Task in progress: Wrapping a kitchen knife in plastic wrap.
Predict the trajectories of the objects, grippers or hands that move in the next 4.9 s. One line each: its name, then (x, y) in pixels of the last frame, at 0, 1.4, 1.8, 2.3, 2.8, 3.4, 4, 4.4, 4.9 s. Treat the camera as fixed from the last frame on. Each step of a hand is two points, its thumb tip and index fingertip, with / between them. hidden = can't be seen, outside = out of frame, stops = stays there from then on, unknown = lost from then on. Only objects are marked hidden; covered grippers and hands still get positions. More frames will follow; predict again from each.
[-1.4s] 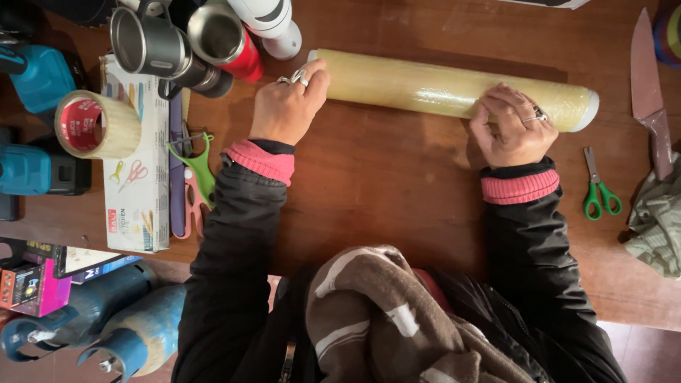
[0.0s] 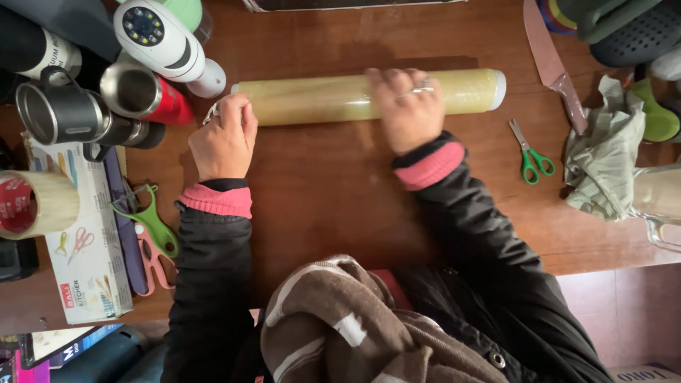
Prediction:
roll of plastic wrap: (368, 97) (364, 92) (363, 83) (361, 85) (364, 120) (366, 128) (366, 105) (365, 97) (367, 102)
left hand: (242, 106)/(241, 96) (229, 92)/(225, 82) (220, 98)/(219, 87) (251, 172)/(246, 178) (269, 203)/(261, 203) (283, 194)/(289, 157) (283, 196)/(286, 134) (284, 197)/(278, 129) (272, 197)/(260, 143)
right hand: (380, 82)/(372, 65) (503, 60)/(502, 46) (524, 72)/(524, 59) (491, 157)/(472, 147) (464, 190)/(469, 192) (449, 184)/(459, 166) (453, 189)/(445, 123) (452, 187)/(445, 116) (465, 186)/(462, 117)

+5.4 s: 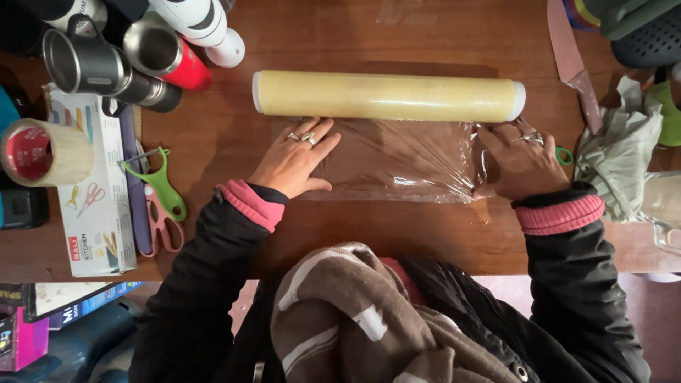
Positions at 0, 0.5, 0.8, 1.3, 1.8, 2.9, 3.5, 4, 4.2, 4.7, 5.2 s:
purple kitchen knife: (135, 185) (135, 185) (135, 185) (135, 185) (135, 185) (128, 178) (119, 181) (126, 223) (235, 171) (434, 119) (424, 108)
left hand: (324, 185)/(334, 136) (326, 198)/(340, 131) (320, 204)/(338, 131) (313, 210)/(325, 156) (143, 188)/(123, 177) (159, 219)/(138, 212) (153, 220)/(130, 211) (116, 302)/(95, 273) (208, 247)/(208, 219) (365, 170)/(375, 154) (377, 197)/(379, 181)
right hand: (479, 202)/(476, 131) (403, 198)/(399, 145) (411, 210)/(400, 132) (416, 209)/(402, 129) (409, 208)/(397, 127) (408, 203)/(396, 119) (408, 199)/(392, 119) (410, 198)/(399, 122) (404, 193)/(398, 115) (405, 187)/(399, 134) (404, 165)/(395, 148)

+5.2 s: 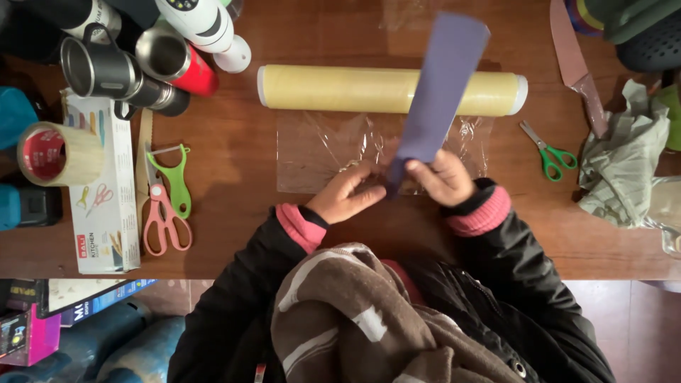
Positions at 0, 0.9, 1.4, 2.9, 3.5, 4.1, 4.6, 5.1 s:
purple kitchen knife: (430, 112) (396, 161) stops
left hand: (384, 199)/(386, 184) (327, 197)/(302, 141) (339, 191)/(351, 139) (340, 192)/(342, 136) (341, 188)/(343, 135) (340, 201)/(340, 174) (349, 185)/(339, 186) (349, 193)/(347, 182)
right hand: (410, 168)/(401, 151) (424, 170)/(412, 145) (417, 175)/(402, 149) (453, 169)/(450, 144) (462, 179)/(464, 159) (400, 195)/(399, 179) (404, 178)/(397, 170) (403, 180)/(397, 168)

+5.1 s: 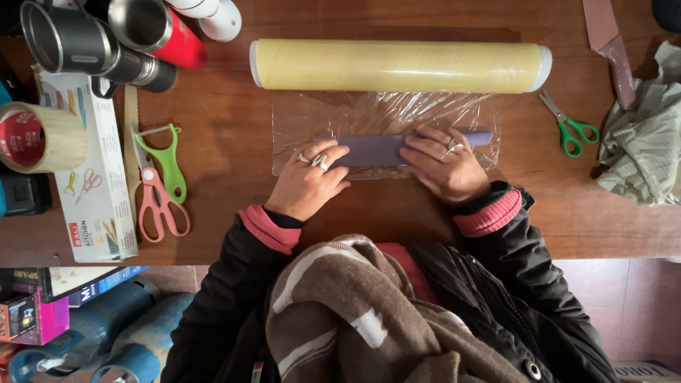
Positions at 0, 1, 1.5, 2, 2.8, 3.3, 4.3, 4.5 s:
purple kitchen knife: (398, 149) (396, 128) (399, 133) stops
left hand: (349, 180)/(346, 169) (349, 188)/(354, 179) (334, 182)/(323, 142) (322, 195)/(301, 145) (322, 172)/(322, 174) (320, 176)/(319, 175) (303, 166)/(298, 171) (300, 164)/(297, 168)
right hand: (406, 166)/(400, 153) (425, 125)/(416, 117) (431, 205)/(432, 160) (441, 212)/(444, 167) (447, 183)/(446, 174) (454, 184)/(452, 177) (469, 167)/(475, 169) (469, 164)/(480, 167)

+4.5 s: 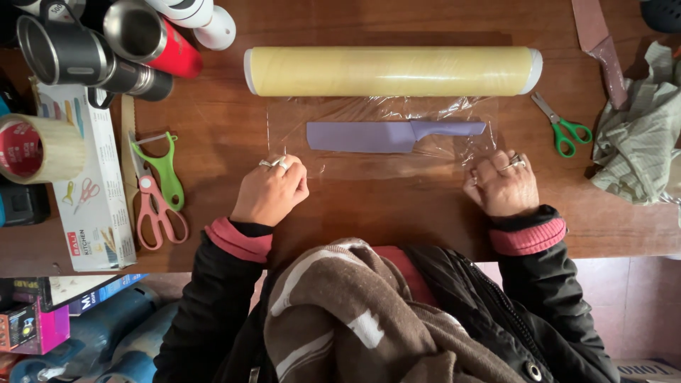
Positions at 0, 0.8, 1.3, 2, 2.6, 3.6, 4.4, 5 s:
left hand: (298, 170)/(295, 175) (296, 134)/(290, 135) (299, 130)/(293, 131) (300, 131)/(295, 126) (271, 123)/(261, 104) (384, 210)/(380, 149) (352, 209)/(316, 139) (343, 193)/(326, 142)
right hand: (465, 167)/(476, 170) (475, 130)/(492, 132) (474, 125)/(482, 127) (476, 119)/(482, 122) (479, 119)/(486, 121) (383, 204)/(383, 151) (387, 212)/(385, 149) (385, 206)/(385, 146)

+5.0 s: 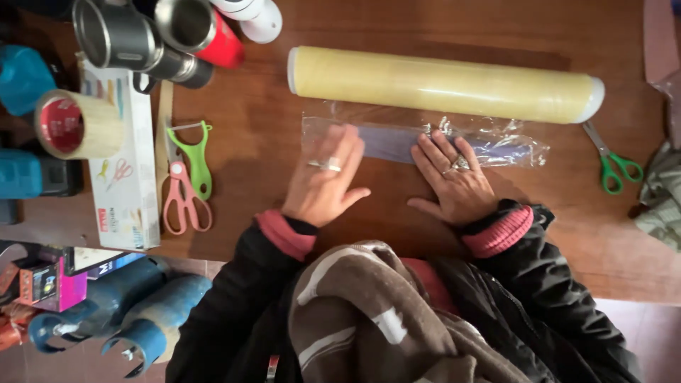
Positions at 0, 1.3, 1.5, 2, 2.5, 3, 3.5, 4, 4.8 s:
purple kitchen knife: (434, 148) (430, 144) (430, 142) (430, 135) (430, 134) (430, 127) stops
left hand: (366, 189)/(357, 136) (374, 148)/(376, 134) (371, 143)/(372, 133) (362, 130)/(358, 129) (351, 123)/(350, 124) (348, 115)/(350, 114) (347, 116)/(352, 103) (349, 116)/(345, 111) (346, 116)/(341, 113)
right hand: (406, 206)/(414, 147) (438, 158)/(441, 146) (446, 152)/(447, 142) (452, 139)/(454, 127) (454, 138)/(462, 121) (453, 130)/(460, 120) (454, 125)/(457, 113) (453, 123)/(452, 113) (452, 123)/(458, 110)

